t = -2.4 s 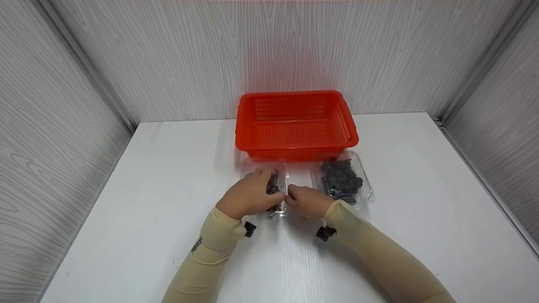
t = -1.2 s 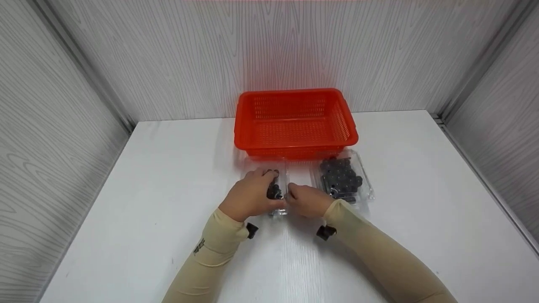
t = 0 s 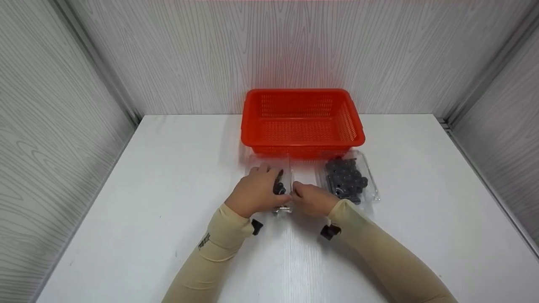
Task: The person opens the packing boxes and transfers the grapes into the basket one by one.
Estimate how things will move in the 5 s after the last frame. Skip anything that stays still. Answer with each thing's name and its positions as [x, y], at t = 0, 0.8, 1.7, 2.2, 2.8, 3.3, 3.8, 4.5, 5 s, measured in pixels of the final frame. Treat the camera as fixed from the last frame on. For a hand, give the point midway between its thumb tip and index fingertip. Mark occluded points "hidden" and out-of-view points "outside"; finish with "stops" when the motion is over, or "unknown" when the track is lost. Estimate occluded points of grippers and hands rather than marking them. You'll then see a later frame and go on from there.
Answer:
clear plastic clamshell box: [273, 184] [272, 185] [259, 184] stops
left hand: [281, 178] [287, 187] [238, 167] [219, 169] [224, 177] [225, 176] [251, 172] [257, 174] [260, 181]
right hand: [289, 192] [283, 185] [295, 195] [297, 192] [298, 189] [298, 185] [290, 180] [281, 186] [282, 190]

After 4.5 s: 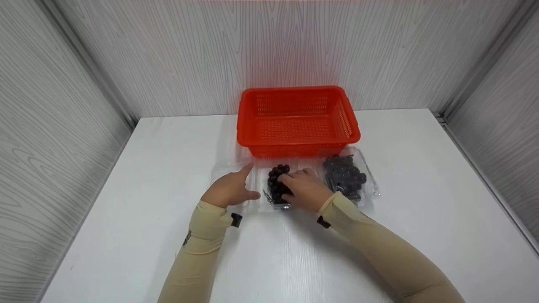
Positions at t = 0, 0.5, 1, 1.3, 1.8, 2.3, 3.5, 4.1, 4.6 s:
small bunch of dark grapes: [279, 183] [279, 185] [279, 184] [279, 184] [278, 184] [276, 184] [283, 169] [298, 154] [308, 134]
left hand: [254, 174] [257, 181] stops
right hand: [278, 185] [279, 188] [278, 187] [278, 183] [277, 181] [276, 179] [288, 162] [304, 145] [318, 125]

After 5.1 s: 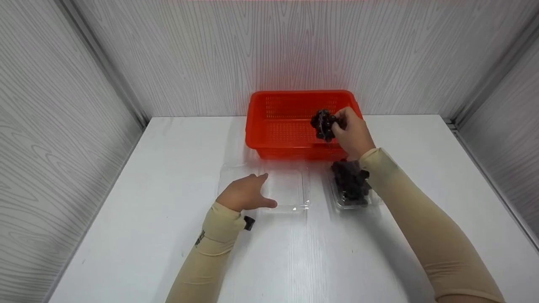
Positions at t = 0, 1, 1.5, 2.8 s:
small bunch of dark grapes: [324, 125] [313, 133] [313, 133] [299, 133]
right hand: [330, 118] [316, 123] [316, 123] [332, 155]

